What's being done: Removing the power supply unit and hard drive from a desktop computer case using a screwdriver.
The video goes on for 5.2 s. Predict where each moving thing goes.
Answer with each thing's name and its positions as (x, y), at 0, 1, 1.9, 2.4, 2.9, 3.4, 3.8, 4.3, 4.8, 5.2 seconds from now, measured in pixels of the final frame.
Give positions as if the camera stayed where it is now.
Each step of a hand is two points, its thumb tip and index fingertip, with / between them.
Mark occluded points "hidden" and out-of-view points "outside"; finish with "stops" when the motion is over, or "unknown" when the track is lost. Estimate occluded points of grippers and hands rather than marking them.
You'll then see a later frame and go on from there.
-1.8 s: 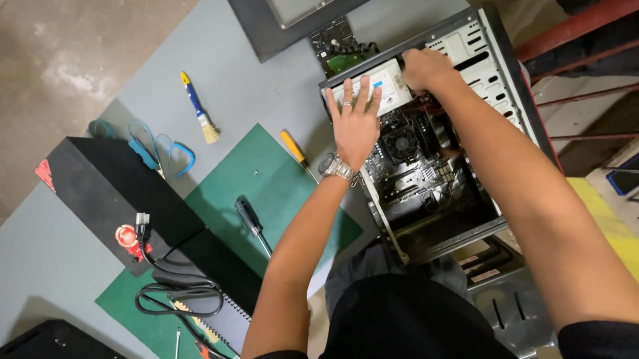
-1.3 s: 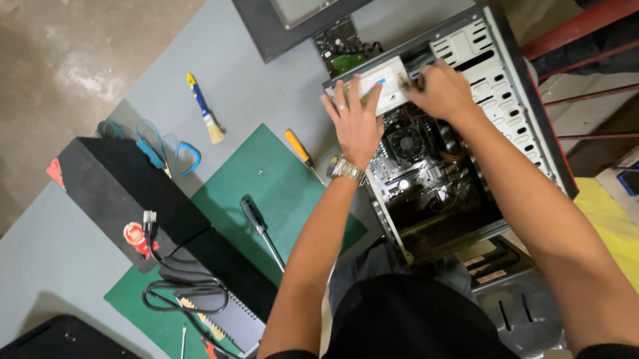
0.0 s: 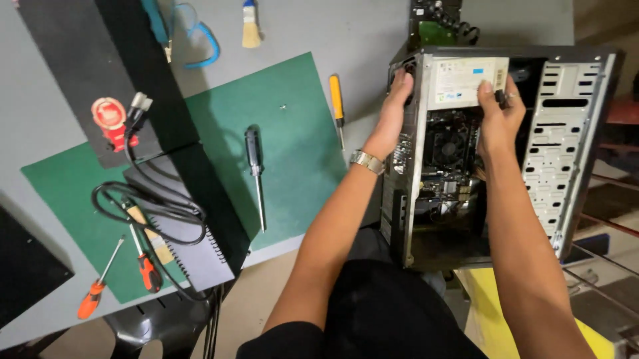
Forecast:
long screwdriver with dark translucent handle: (257, 176) (257, 176) (257, 176) (257, 176) (257, 176) (299, 153) (428, 236) (406, 279) (421, 258) (411, 245)
small silver screw: hidden hidden hidden hidden hidden hidden (318, 176) (332, 195) (338, 174) (389, 148)
left hand: (407, 77)/(401, 69) (399, 139)/(389, 128) (282, 120)/(267, 106) (278, 132)/(276, 128) (271, 204)/(274, 203) (276, 223)/(277, 219) (317, 182)/(319, 173) (327, 192)/(333, 190) (339, 179)/(342, 172) (385, 255)/(407, 246)
right hand: (484, 83)/(498, 68) (479, 92)/(478, 94) (473, 99)/(489, 91) (467, 110)/(487, 90) (259, 171)/(286, 173) (293, 156)/(287, 158) (421, 249)/(432, 231) (399, 291)/(399, 276) (412, 273)/(418, 256) (389, 259)/(402, 252)

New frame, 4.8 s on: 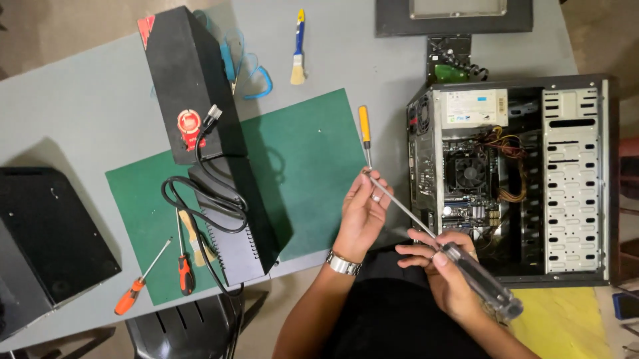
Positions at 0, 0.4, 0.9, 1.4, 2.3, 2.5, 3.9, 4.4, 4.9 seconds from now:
long screwdriver with dark translucent handle: (444, 247) (434, 234) (368, 203) (349, 164) (351, 114) (353, 114) (355, 121) (350, 106) (353, 114)
small silver screw: (366, 173) (410, 146) (355, 124) (405, 135) (414, 93) (414, 95) (416, 102) stops
left hand: (367, 177)/(370, 171) (407, 228)/(428, 228) (371, 217)/(378, 203) (340, 177)/(339, 171) (347, 120)/(349, 115) (343, 120)/(349, 117) (378, 116)/(367, 121) (400, 114)/(386, 110) (384, 114)/(392, 110)
right hand: (435, 258)/(441, 242) (413, 248)/(425, 237) (392, 235)/(355, 216) (494, 93)/(529, 104) (482, 108)/(496, 110) (480, 108)/(488, 103) (476, 111)/(481, 100) stops

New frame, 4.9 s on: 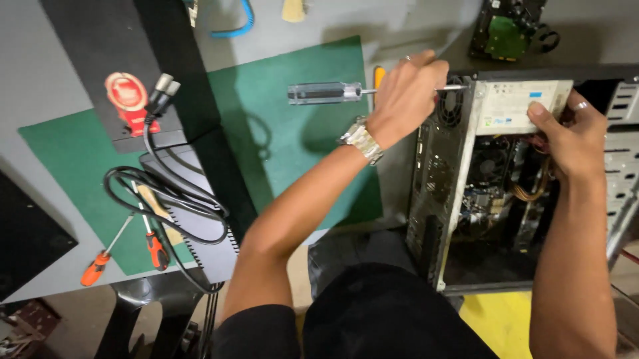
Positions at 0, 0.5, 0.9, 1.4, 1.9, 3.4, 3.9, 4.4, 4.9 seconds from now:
long screwdriver with dark translucent handle: (374, 91) (376, 98) (376, 107) (372, 99) hidden (326, 243) (349, 214) (349, 131) (353, 119)
small silver screw: (320, 96) (320, 96) (320, 96) (320, 96) (320, 96) (374, 214) (412, 188) (407, 107) (416, 107)
left hand: (414, 91)/(428, 92) (448, 91)/(430, 100) (460, 86)/(440, 108) (447, 92)/(446, 93) (354, 194)/(357, 190) (367, 224)/(375, 217) (399, 198)/(398, 207) (388, 124)/(390, 131) (395, 118)/(396, 126)
right hand: (533, 105)/(543, 88) (531, 106)/(539, 93) (532, 104)/(542, 89) (528, 102)/(538, 89) (341, 118)/(344, 108) (378, 219)/(377, 211) (407, 196)/(411, 178) (539, 100)/(533, 96) (543, 98)/(535, 100)

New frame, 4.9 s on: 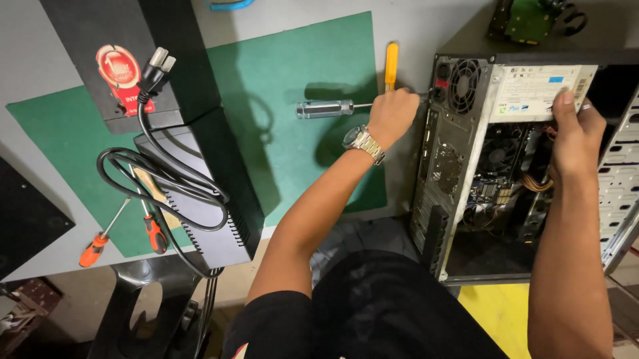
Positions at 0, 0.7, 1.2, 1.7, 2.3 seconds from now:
long screwdriver with dark translucent handle: (359, 105) (362, 92) (361, 108) (362, 114) (362, 105)
yellow-handled screwdriver: (390, 78) (390, 78) (420, 52) stops
left hand: (404, 105)/(405, 113) (407, 104)/(410, 107) (402, 108)/(412, 108) (403, 107)/(416, 101) (416, 104)/(416, 108)

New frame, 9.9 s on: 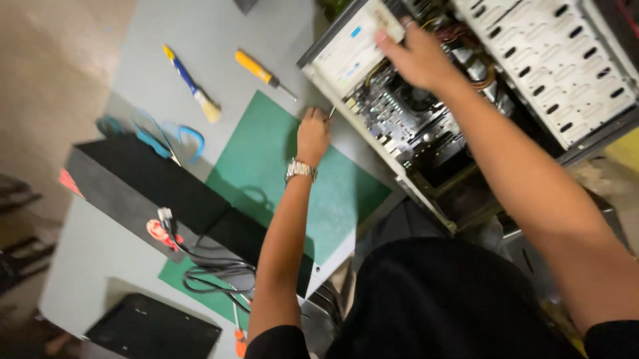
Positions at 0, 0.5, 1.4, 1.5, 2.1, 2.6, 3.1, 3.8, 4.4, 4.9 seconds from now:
long screwdriver with dark translucent handle: (312, 143) (310, 171) stops
bundle of multicolored power wires: (464, 48) (444, 41) (436, 29) (440, 28) (448, 17) (446, 16) (438, 41) (448, 81) (435, 51) (429, 43)
left hand: (328, 122)/(326, 118) (328, 142)/(319, 135) (400, 168)/(371, 158) (401, 169)/(372, 158) (401, 174)/(373, 161) (401, 171)/(373, 158) (436, 86)/(434, 72) (443, 66)/(445, 40) (445, 84)/(431, 44) (461, 79)/(449, 45)
right hand: (377, 34)/(395, 24) (383, 85)/(377, 73) (376, 104)/(377, 94) (375, 105)/(376, 96) (376, 91)/(381, 88) (387, 88)/(393, 89) (451, 109)/(472, 74) (438, 114)/(457, 106) (434, 80)/(446, 74) outside

